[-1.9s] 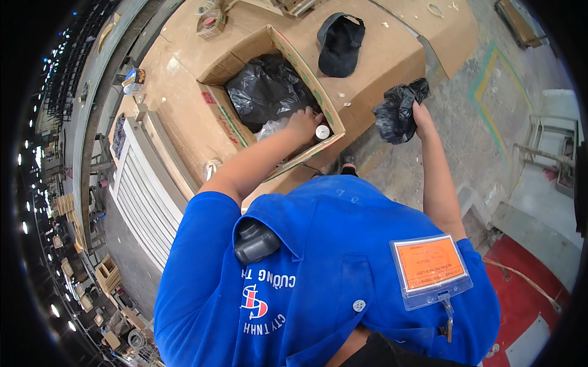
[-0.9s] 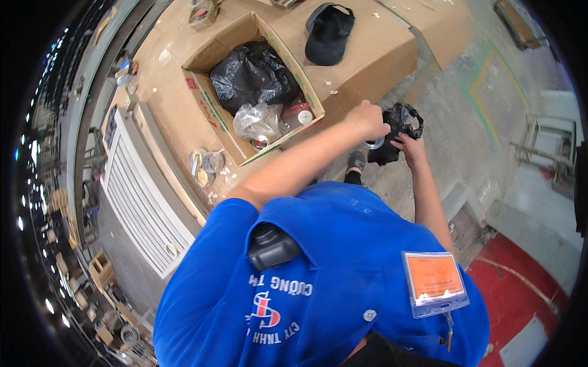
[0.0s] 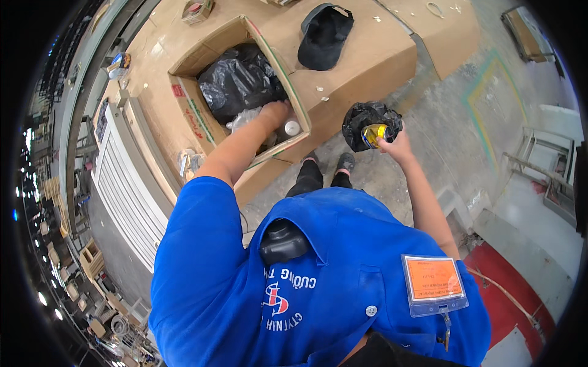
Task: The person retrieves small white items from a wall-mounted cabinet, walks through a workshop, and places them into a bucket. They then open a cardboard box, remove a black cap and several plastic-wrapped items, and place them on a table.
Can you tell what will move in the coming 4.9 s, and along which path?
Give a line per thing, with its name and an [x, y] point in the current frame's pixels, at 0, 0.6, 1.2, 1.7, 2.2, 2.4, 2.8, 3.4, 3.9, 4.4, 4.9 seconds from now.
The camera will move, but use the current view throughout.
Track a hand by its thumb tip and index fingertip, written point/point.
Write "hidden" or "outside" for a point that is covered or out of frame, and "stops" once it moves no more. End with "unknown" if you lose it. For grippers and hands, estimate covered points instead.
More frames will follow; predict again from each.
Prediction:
small black plastic bag: [369, 123] [375, 116] [370, 132] [379, 129] [372, 124] [386, 128] [391, 104] [449, 137] [492, 198] [458, 164] [430, 147]
large black plastic bag: [239, 83] [239, 83] [239, 83] [239, 83] [239, 83] [239, 83] [239, 83] [239, 83] [239, 83] [230, 74] [224, 80]
yellow drink can: [374, 135] [379, 128] [385, 135] [386, 125] [384, 135] [394, 147] [411, 161] [453, 169] [482, 215] [448, 188] [439, 183]
red snack wrapper: [294, 104] [305, 93] [377, 140] [386, 125] [389, 137] [401, 150] [413, 163] [453, 164] [484, 215] [456, 181] [443, 176]
clear plastic bag with beige contents: [244, 122] [244, 122] [244, 122] [259, 127] [252, 122] stops
left hand: [283, 113]/[283, 113] [306, 95]/[306, 85] [378, 139]/[372, 134] [244, 131]/[247, 119] [351, 134]/[366, 101] [374, 129]/[385, 108] [377, 89]/[381, 89] [387, 98]/[370, 94] [376, 138]/[377, 128] [268, 85]/[261, 63] [278, 90]/[262, 83]
right hand: [378, 138]/[391, 119] [385, 125]/[398, 106] [375, 142]/[385, 119] [390, 123]/[399, 105] [388, 136]/[393, 112] [399, 147]/[399, 121] [413, 161]/[426, 131] [455, 163]/[461, 157] [477, 210]/[484, 216] [452, 181]/[459, 180] [440, 177]/[447, 173]

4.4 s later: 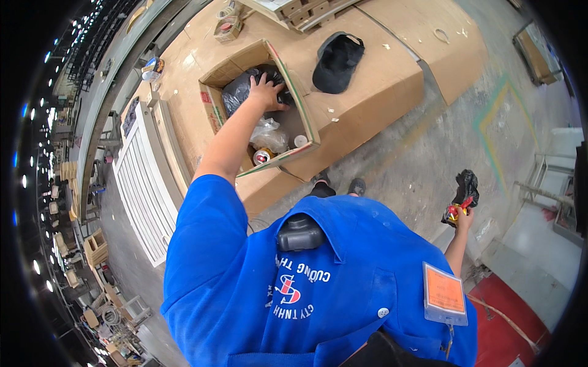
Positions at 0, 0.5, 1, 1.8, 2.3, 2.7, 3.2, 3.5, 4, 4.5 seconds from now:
small black plastic bag: [465, 190] [437, 172] [427, 188] [420, 183] [417, 178] [424, 181] [427, 178] [424, 179] [423, 192] [414, 188]
large black plastic bag: [252, 91] [246, 96] [238, 93] [250, 84] [253, 102] stops
yellow drink can: [454, 214] [445, 208] [430, 224] [425, 216] [423, 209] [431, 212] [435, 207] [432, 208] [434, 220] [427, 214]
red snack wrapper: [462, 206] [448, 201] [435, 216] [430, 208] [428, 200] [436, 203] [440, 199] [437, 200] [438, 212] [430, 206]
clear plastic bag with beige contents: [269, 135] [269, 135] [269, 135] [269, 135] [274, 134] [266, 119] [251, 89] [270, 81] [267, 74] [271, 76]
left hand: [284, 105]/[279, 85] [293, 110]/[280, 103] [274, 131]/[274, 109] [273, 91]/[276, 74] [263, 139]/[270, 130] [255, 106]/[258, 101] [244, 65]/[242, 58] [276, 95]/[264, 68] [269, 75]/[261, 70] [264, 151]/[265, 149]
right hand: [458, 207]/[465, 206] [445, 202]/[453, 198] [432, 217]/[440, 216] [427, 209]/[433, 207] [425, 201]/[431, 199] [433, 204]/[439, 201] [436, 201]/[442, 197] [434, 203]/[440, 199] [435, 214]/[440, 210] [428, 209]/[433, 204]

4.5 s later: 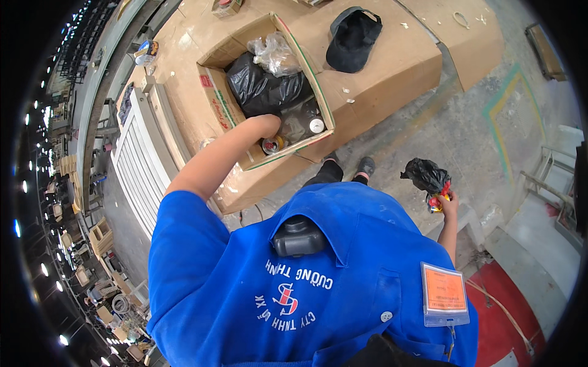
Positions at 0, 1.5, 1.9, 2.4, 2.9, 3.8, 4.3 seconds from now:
small black plastic bag: [426, 174] [441, 132] [425, 112] [409, 134] [299, 43] [269, 47] [266, 50]
yellow drink can: [438, 202] [433, 167] [420, 163] [423, 206] [427, 198] [427, 207] [429, 197]
red snack wrapper: [442, 194] [449, 163] [437, 155] [434, 190] [433, 179] [439, 196] [442, 185]
green fruit in clear wrap: hidden [378, 106] [392, 147] [403, 190] [396, 181] [411, 190] [417, 178]
left hand: [273, 135]/[273, 132] [374, 124]/[375, 104] [412, 144]/[409, 148] [392, 171]/[388, 159] [297, 64]/[304, 42] [280, 71]/[281, 63] [283, 138]/[281, 123]
right hand: [439, 197]/[444, 191] [444, 162]/[445, 153] [434, 153]/[432, 141] [428, 197]/[416, 180] [430, 191]/[412, 181] [433, 201]/[423, 191] [436, 190]/[428, 180]

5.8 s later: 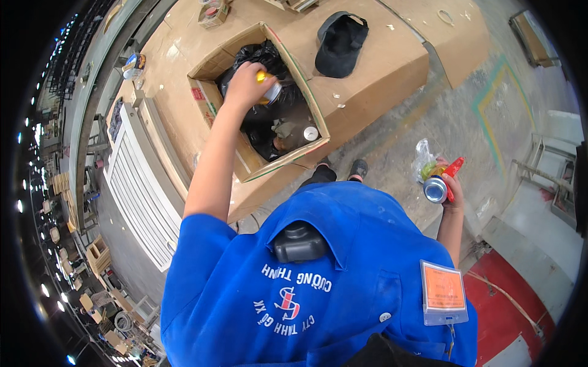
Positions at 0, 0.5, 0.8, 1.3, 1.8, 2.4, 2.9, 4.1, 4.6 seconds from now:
yellow drink can: [435, 185] [436, 175] [442, 180] [432, 187] [431, 182] [434, 184] [424, 159] hidden hidden
yellow drink can: [267, 85] [252, 91] [243, 60] [267, 65] hidden hidden [268, 133] stops
red snack wrapper: [452, 174] [450, 161] [458, 168] [452, 179] [449, 173] [448, 174] [436, 143] [421, 137] [417, 164]
green fruit in clear wrap: [426, 165] [424, 157] [431, 161] [427, 173] [422, 168] [423, 166] hidden [406, 131] [409, 154]
left hand: [273, 80]/[261, 74] [254, 83]/[243, 72] [241, 48]/[227, 47] [270, 65]/[264, 57] [269, 141]/[273, 124] [271, 133]/[270, 132] [419, 169]/[419, 133] [280, 152]/[280, 145] [288, 132]/[286, 130]
right hand: [445, 176]/[439, 164] [443, 163]/[436, 153] [450, 169]/[444, 159] [445, 180]/[439, 170] [442, 174]/[436, 164] [440, 173]/[434, 162] [429, 143]/[424, 136] [416, 134]/[414, 116] [414, 163]/[410, 142]

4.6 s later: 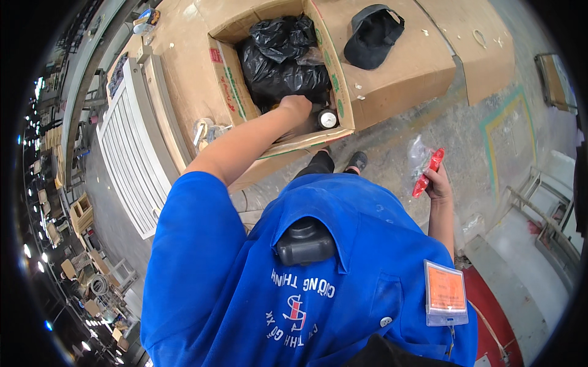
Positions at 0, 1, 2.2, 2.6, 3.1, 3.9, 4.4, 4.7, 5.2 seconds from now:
red snack wrapper: [428, 172] [438, 182] [436, 199] [440, 203] [436, 200] [441, 204] [440, 190] [443, 164] [464, 152]
green fruit in clear wrap: [422, 161] [431, 171] [431, 188] [436, 194] [430, 191] [437, 194] [434, 190] [436, 163] [457, 151]
gray-green cloth: [310, 109] [327, 109] [332, 119] [323, 105] [331, 110] [326, 113] [314, 107] stops
left hand: [302, 113]/[300, 110] [316, 107]/[322, 101] [329, 114]/[336, 106] [316, 103]/[328, 98] [326, 127]/[333, 113] [321, 119]/[329, 112] [292, 76]/[302, 64] [174, 109]/[173, 106] [193, 94]/[191, 90]
right hand: [426, 171]/[424, 149] [436, 178]/[435, 165] [434, 193]/[434, 182] [439, 197]/[438, 187] [435, 196]/[435, 185] [442, 198]/[439, 190] [440, 186]/[437, 179] [442, 159]/[436, 152] [464, 148]/[459, 141]

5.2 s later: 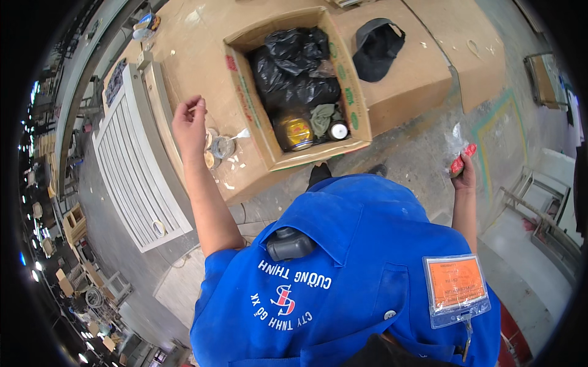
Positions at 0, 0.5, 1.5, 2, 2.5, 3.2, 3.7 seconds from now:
red snack wrapper: [463, 158] [489, 196] [537, 158] [547, 147] [557, 114] hidden hidden
green fruit in clear wrap: [457, 158] [486, 190] [535, 155] [545, 146] [558, 113] hidden hidden
left hand: [205, 102]/[203, 98] [458, 133]/[457, 125] [525, 105]/[524, 102] [512, 78]/[508, 74] [527, 48]/[524, 44] [521, 70]/[518, 69] unknown
right hand: [462, 155]/[458, 148] [491, 193]/[489, 188] [507, 207]/[508, 205] [548, 144]/[545, 143] [557, 107]/[555, 107] unknown

